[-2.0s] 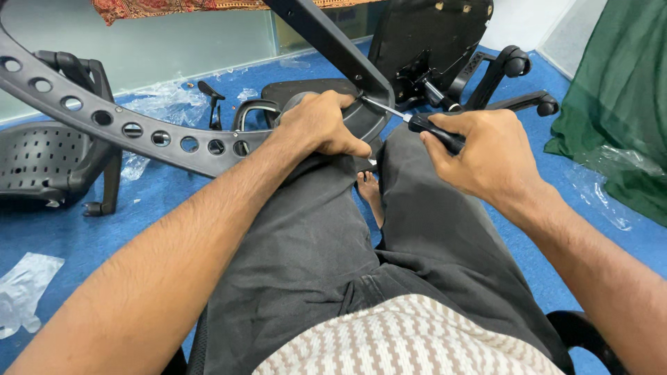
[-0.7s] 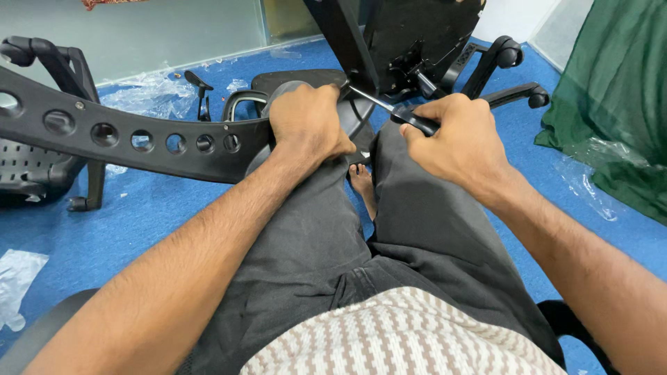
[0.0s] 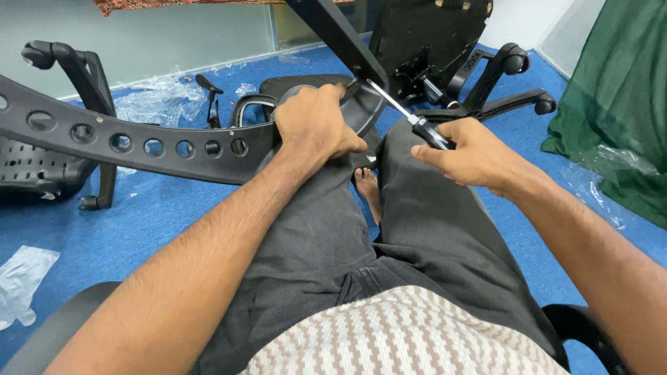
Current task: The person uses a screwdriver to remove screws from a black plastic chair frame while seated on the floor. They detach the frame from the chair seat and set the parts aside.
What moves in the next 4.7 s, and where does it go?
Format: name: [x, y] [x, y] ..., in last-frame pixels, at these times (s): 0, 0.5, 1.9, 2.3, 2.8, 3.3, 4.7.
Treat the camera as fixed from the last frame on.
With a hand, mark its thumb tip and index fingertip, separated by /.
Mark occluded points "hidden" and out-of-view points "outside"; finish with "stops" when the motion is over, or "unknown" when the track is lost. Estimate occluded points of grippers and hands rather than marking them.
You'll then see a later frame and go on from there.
black-handled screwdriver: [418, 125] [418, 87] [451, 109] [456, 110] [489, 106] [473, 113] [352, 182]
black plastic armrest frame with holes: [183, 151] [320, 118] [343, 142] [355, 139] [396, 123] [390, 126] [323, 129]
left hand: [356, 145]/[339, 96] [461, 6]/outside [326, 129]/[293, 161] [313, 144]/[304, 153] [260, 51]/[253, 64] [277, 78]/[277, 71] [308, 135]/[295, 130]
right hand: [414, 150]/[434, 164] [415, 95]/[413, 116] [408, 104]/[404, 110] [418, 105]/[423, 113] [456, 96]/[462, 109] [442, 112]/[445, 118] [336, 152]/[344, 161]

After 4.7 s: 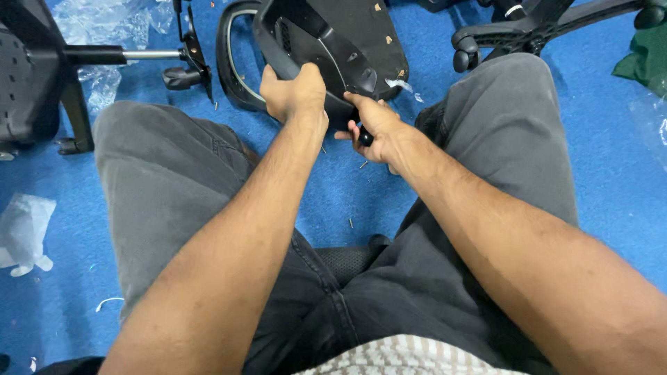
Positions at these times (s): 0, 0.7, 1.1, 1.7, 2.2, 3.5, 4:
black-handled screwdriver: [366, 135] [378, 110] [377, 147] [375, 155] [377, 151] [379, 158] [374, 156]
black plastic armrest frame with holes: [328, 63] [360, 90] [363, 93] [373, 87] [373, 88] [392, 93] [392, 91]
black plastic armrest frame with grey trim: [231, 63] [231, 63] [231, 63] [258, 78] [267, 72] [264, 92] [256, 86]
left hand: [307, 74]/[290, 66] [338, 138]/[334, 141] [336, 129]/[337, 140] [272, 100]/[281, 127] [284, 97]/[290, 113] [290, 113]/[295, 129] [299, 111]/[309, 128]
right hand: [345, 95]/[357, 106] [361, 120]/[396, 93] [363, 136]/[366, 144] [365, 139]/[364, 146] [365, 137]/[363, 145] [380, 139]/[374, 146] [371, 137]/[368, 143]

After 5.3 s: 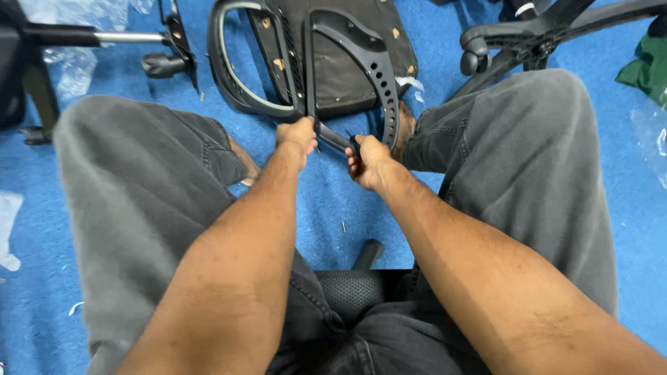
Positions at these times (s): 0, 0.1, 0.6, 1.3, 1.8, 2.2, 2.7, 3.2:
black-handled screwdriver: [355, 146] [356, 134] [348, 120] [357, 137] [359, 135] [361, 145] [352, 142] [344, 147]
black plastic armrest frame with holes: [381, 81] [385, 84] [391, 86] [391, 89] [385, 104] [365, 194] [350, 198] [338, 202]
left hand: [312, 116]/[312, 128] [306, 113]/[307, 126] [310, 101]/[286, 97] [322, 107]/[308, 112] [325, 142]/[314, 136] [333, 194]/[320, 190] [305, 199]/[292, 203] [294, 171]/[278, 179]
right hand: [357, 135]/[350, 144] [358, 132]/[352, 142] [350, 125]/[343, 132] [354, 140]/[356, 152] [353, 140]/[351, 151] [359, 149]/[357, 159] [349, 147]/[347, 157] [341, 151]/[340, 161]

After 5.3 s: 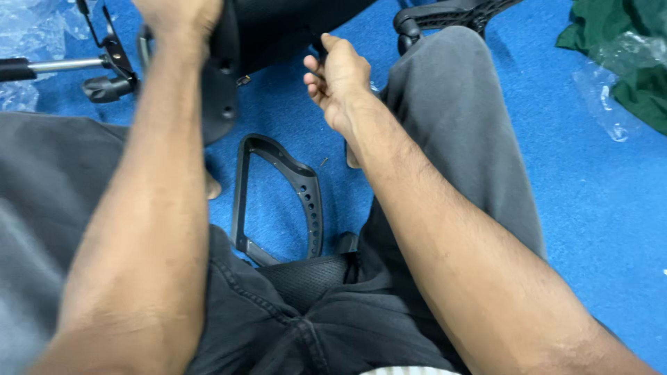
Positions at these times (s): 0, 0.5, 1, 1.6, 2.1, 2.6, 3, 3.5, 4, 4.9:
black-handled screwdriver: [318, 47] [272, 120] [278, 124] [308, 109] [324, 64] [283, 68] [308, 62] [324, 84] [350, 93] [306, 186]
black plastic armrest frame with grey trim: hidden hidden hidden [203, 30] [105, 93] [88, 128] [109, 135] [125, 152] [126, 159] [97, 140]
black chair seat cushion: hidden hidden [231, 125] [289, 146] [252, 212] [243, 232] [259, 250] [273, 254] [275, 249] [258, 258]
right hand: [324, 37]/[314, 51] [273, 104]/[298, 135] [312, 60]/[340, 100] [335, 68]/[355, 92] [357, 3]/[388, 27] [296, 10]/[310, 43] outside/[341, 27] [338, 18]/[349, 62] [365, 42]/[369, 85] [255, 157]/[266, 168]

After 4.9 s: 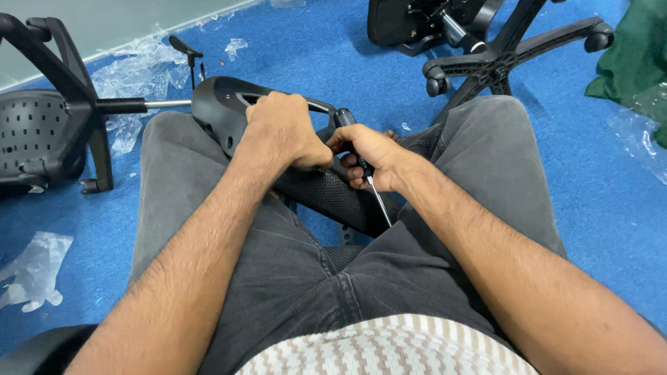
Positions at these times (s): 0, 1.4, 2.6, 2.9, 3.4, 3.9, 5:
black-handled screwdriver: [364, 165] [415, 142] [381, 175] [361, 163] [374, 161] [373, 170] [393, 127]
black plastic armrest frame with grey trim: [250, 112] [251, 119] [263, 120] [290, 153] [333, 121] [325, 142] [346, 126]
black chair seat cushion: [333, 196] [333, 196] [333, 196] [333, 196] [302, 185] [305, 191] [292, 184]
left hand: [317, 161]/[290, 134] [315, 174]/[294, 150] [343, 151]/[336, 127] [280, 76]/[266, 76] [285, 142]/[265, 144] [299, 159]/[300, 120] [282, 122]/[281, 135]
right hand: [331, 141]/[337, 149] [388, 106]/[393, 123] [335, 123]/[340, 141] [330, 143]/[338, 152] [351, 134]/[352, 152] [347, 142]/[350, 162] [362, 78]/[376, 104]

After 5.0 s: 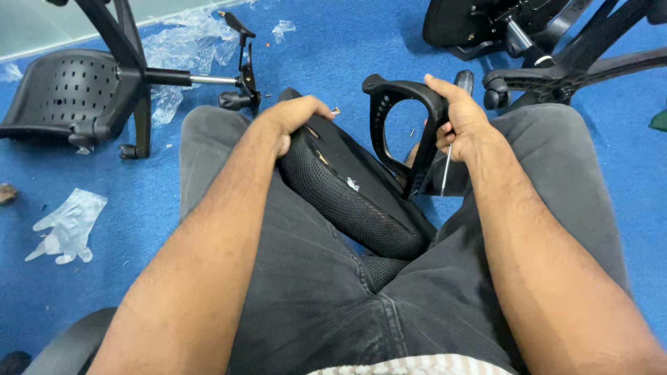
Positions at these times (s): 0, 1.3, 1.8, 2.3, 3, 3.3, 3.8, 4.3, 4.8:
black-handled screwdriver: [453, 133] [459, 126] [449, 89] [586, 13] [427, 127] [391, 147] [396, 154] [384, 161] [482, 79]
black plastic armrest frame with grey trim: [401, 125] [424, 113] [406, 106] [436, 32] [322, 14] [257, 55] [283, 47] [364, 89] [339, 103]
black chair seat cushion: [349, 182] [356, 66] [333, 74] [369, 67] stops
left hand: [336, 111]/[329, 124] [327, 82]/[299, 82] [329, 106]/[286, 117] [363, 72]/[360, 111] outside [220, 29]/[200, 16] [203, 10]/outside [362, 38]/[351, 28] [228, 22]/[315, 35]
right hand: [430, 75]/[440, 106] [451, 67]/[447, 93] [407, 65]/[429, 79] outside [416, 99]/[408, 107] [370, 132]/[376, 143] [356, 95]/[366, 133] [385, 115]/[373, 118] [454, 71]/[447, 72]

